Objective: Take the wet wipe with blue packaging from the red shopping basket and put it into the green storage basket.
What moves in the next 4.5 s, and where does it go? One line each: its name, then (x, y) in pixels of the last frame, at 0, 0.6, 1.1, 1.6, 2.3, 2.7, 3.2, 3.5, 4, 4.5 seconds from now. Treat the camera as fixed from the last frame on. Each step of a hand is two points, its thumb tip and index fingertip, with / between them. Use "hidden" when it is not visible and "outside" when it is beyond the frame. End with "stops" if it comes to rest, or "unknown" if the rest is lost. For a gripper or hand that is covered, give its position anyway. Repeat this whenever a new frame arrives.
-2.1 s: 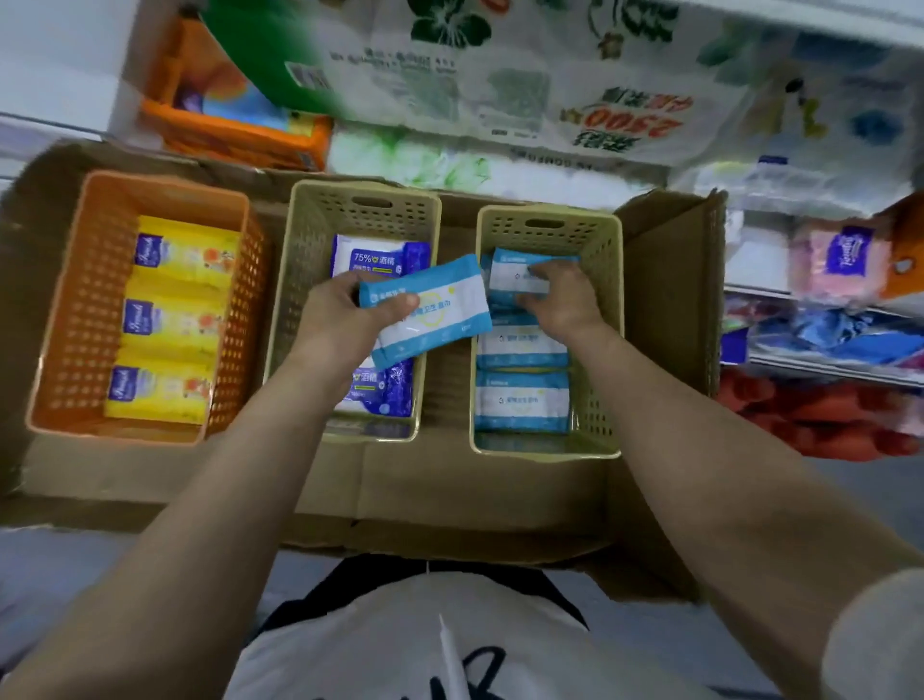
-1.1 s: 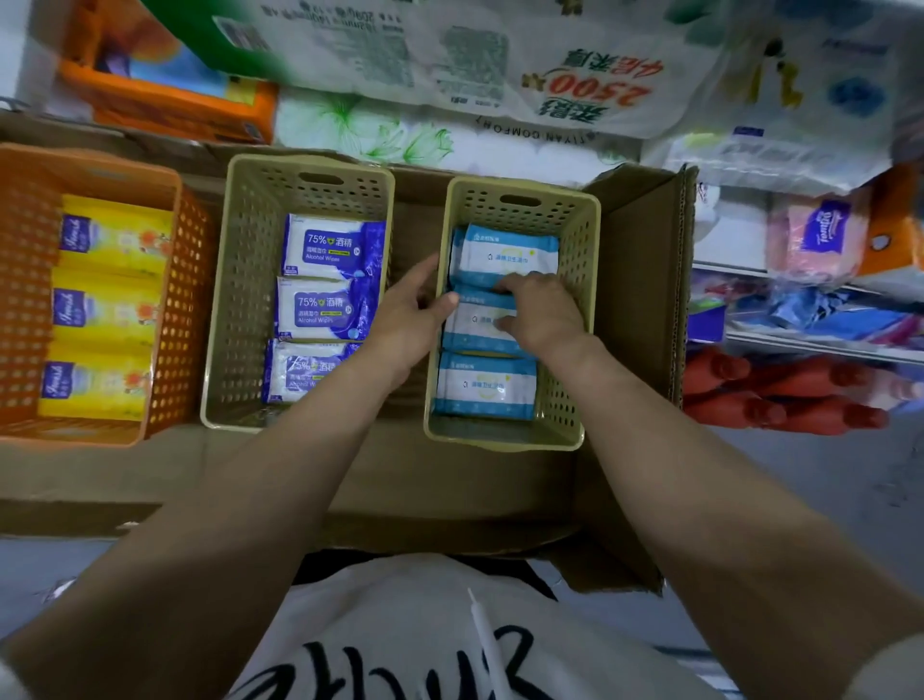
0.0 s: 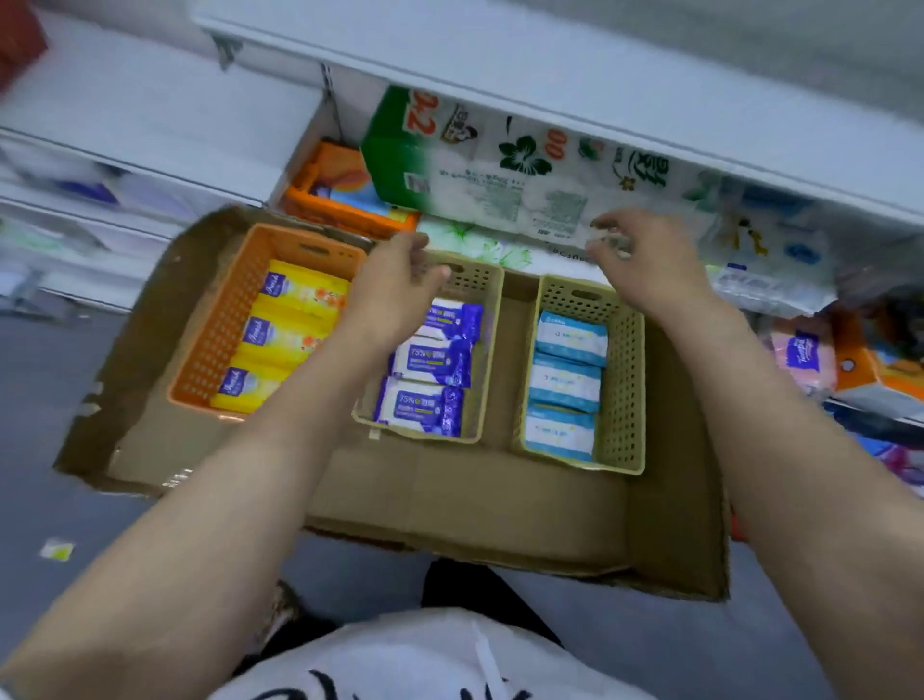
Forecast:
left hand: (446, 271)/(427, 245) outside outside outside outside outside outside outside outside outside
right hand: (587, 242)/(597, 221) outside outside outside outside outside outside outside outside outside

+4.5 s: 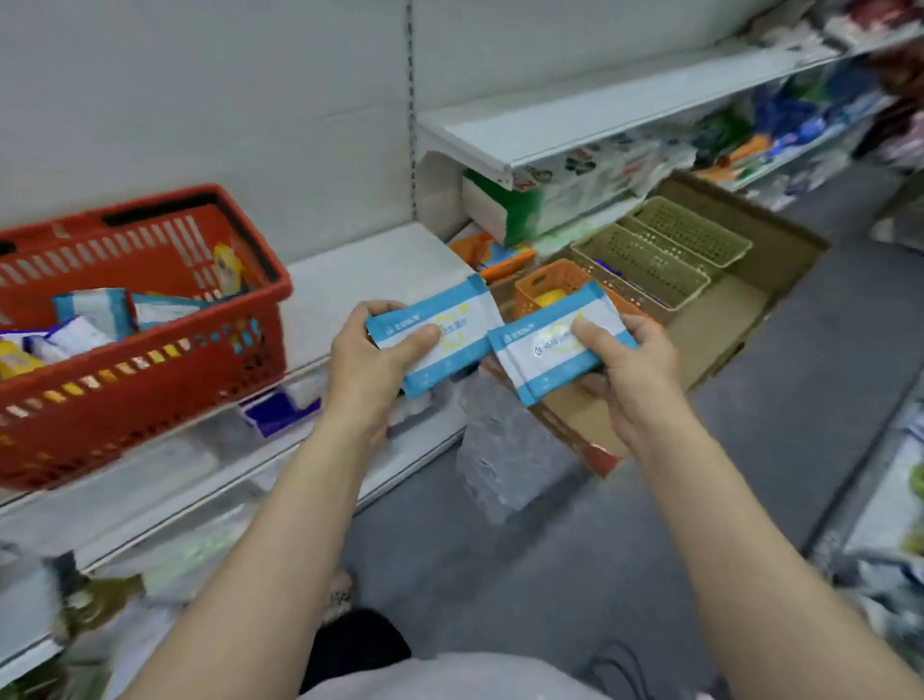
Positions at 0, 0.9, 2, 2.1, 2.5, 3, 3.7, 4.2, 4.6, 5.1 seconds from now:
blue wet wipe pack: (563, 342) (843, 297) (704, 215) (694, 225) (668, 250) (685, 257) (674, 245) stops
blue wet wipe pack: (437, 333) (775, 250) (694, 210) (682, 211) (663, 226) (670, 231) (687, 223) (646, 226) (641, 233) (642, 232)
left hand: (437, 334)/(407, 313) (766, 259)/(753, 242) (693, 208)/(674, 210) (682, 210)/(664, 212) (668, 217)/(645, 231) (671, 225)/(654, 234) (684, 219)/(670, 224) (660, 236)/(641, 235) stops
right hand: (573, 323)/(599, 318) (856, 299)/(879, 297) (712, 211)/(710, 208) (698, 218)/(695, 215) (665, 241)/(656, 239) (683, 252)/(669, 252) (683, 202)/(672, 205) (650, 222)/(636, 216) (648, 236)/(632, 231) (648, 239)/(633, 230)

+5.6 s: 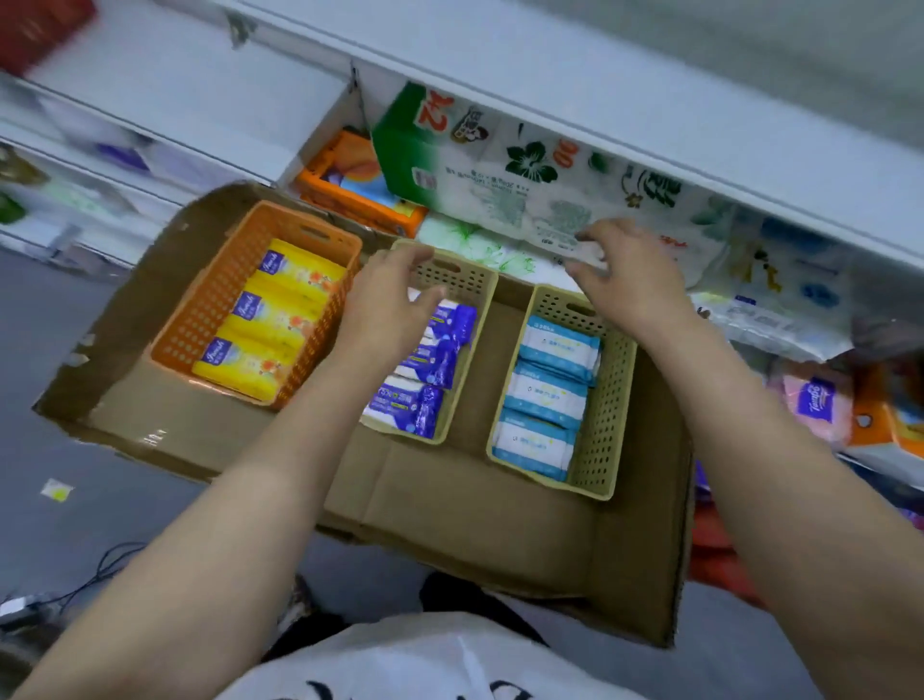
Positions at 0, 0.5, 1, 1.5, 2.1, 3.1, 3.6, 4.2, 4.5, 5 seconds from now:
left hand: (442, 290)/(430, 255) outside outside outside outside outside outside outside outside outside
right hand: (569, 263)/(581, 233) (69, 315)/(98, 255) outside outside outside outside outside outside outside outside

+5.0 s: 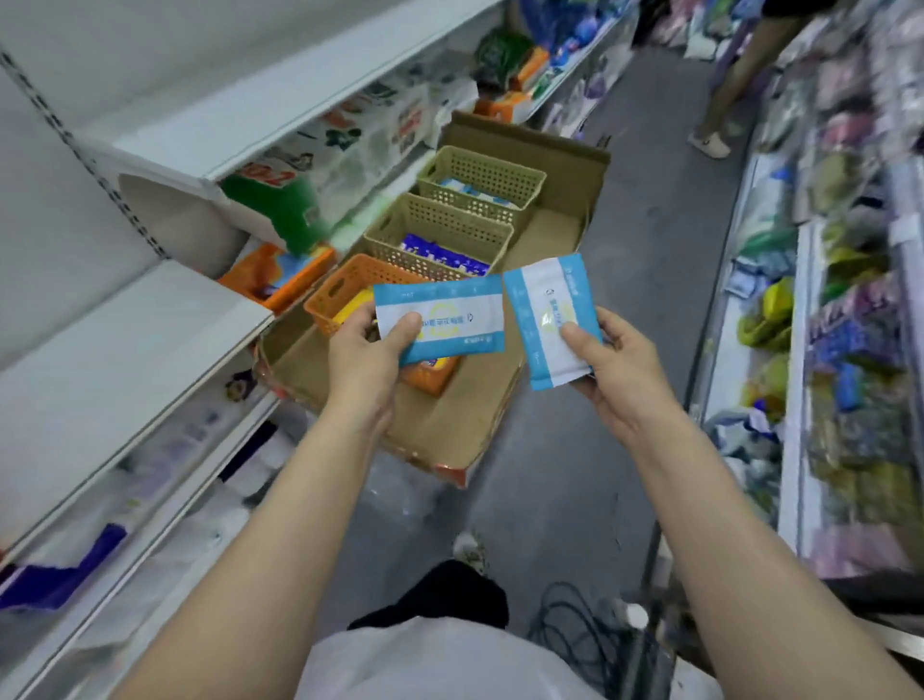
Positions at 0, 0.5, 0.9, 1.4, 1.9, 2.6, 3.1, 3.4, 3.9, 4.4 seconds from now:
blue wet wipe pack: (554, 320) (641, 215) (621, 141) (539, 126) (483, 187) (485, 180) stops
blue wet wipe pack: (439, 318) (552, 214) (558, 168) (489, 164) (451, 179) (485, 175) (507, 215) (507, 215) (502, 207) (484, 162)
left hand: (417, 318)/(409, 305) (545, 214)/(535, 209) (550, 167)/(536, 164) (481, 167)/(473, 164) (446, 181)/(436, 186) (473, 176)/(462, 186) (474, 197)/(457, 199) (474, 195)/(456, 198) (475, 193)/(459, 202) (481, 175)/(470, 182)
right hand: (562, 330)/(565, 312) (649, 213)/(659, 208) (627, 140)/(629, 139) (542, 127)/(543, 121) (477, 177)/(474, 176) (482, 169)/(471, 174) (498, 207)/(487, 211) (499, 210)/(490, 207) (495, 200)/(487, 203) (480, 148)/(462, 134)

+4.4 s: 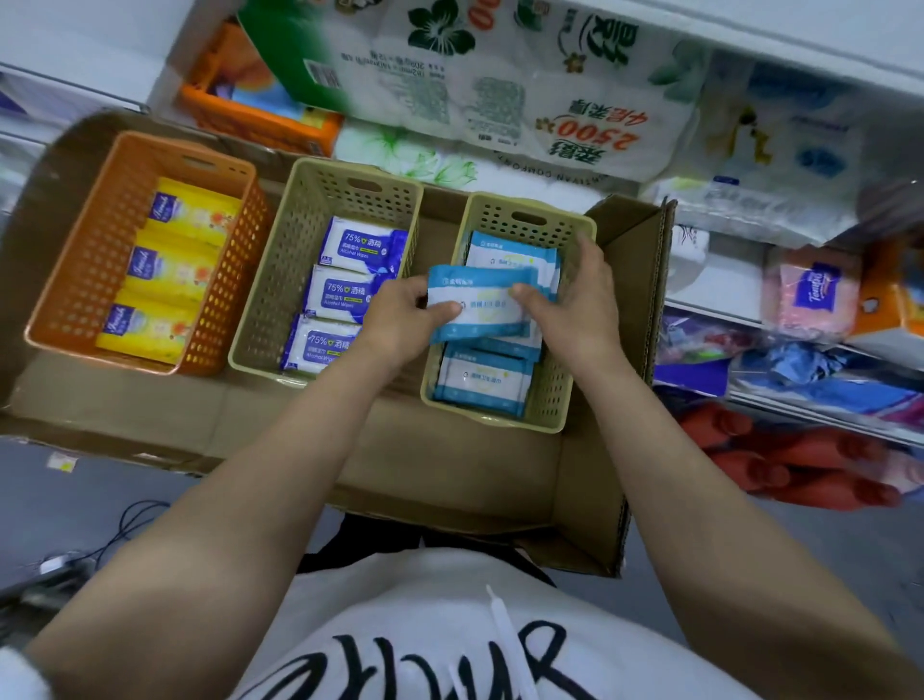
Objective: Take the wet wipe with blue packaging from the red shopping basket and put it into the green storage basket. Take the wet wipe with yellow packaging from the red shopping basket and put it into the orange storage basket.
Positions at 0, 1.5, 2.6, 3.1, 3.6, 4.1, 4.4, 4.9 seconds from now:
blue wet wipe pack: (482, 303) (483, 381) stops
left hand: (456, 307)/(451, 291) (420, 303)/(405, 279) outside outside outside outside outside outside
right hand: (515, 284)/(564, 238) (484, 331)/(499, 312) outside outside outside outside outside outside

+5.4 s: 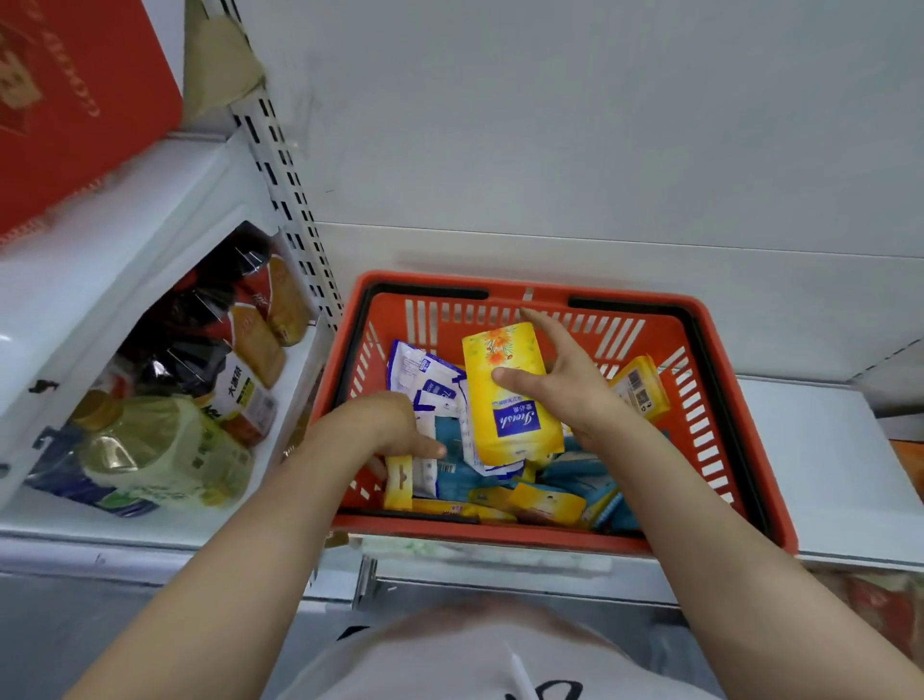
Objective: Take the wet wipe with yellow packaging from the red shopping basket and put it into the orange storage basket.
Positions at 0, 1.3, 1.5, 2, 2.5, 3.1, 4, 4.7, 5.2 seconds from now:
yellow wet wipe pack: (511, 394) outside outside outside outside outside outside outside outside
yellow wet wipe pack: (399, 481) outside outside outside outside outside outside outside outside
left hand: (445, 450)/(406, 452) outside outside outside outside outside outside outside outside
right hand: (493, 375)/(519, 312) outside outside outside outside outside outside outside outside

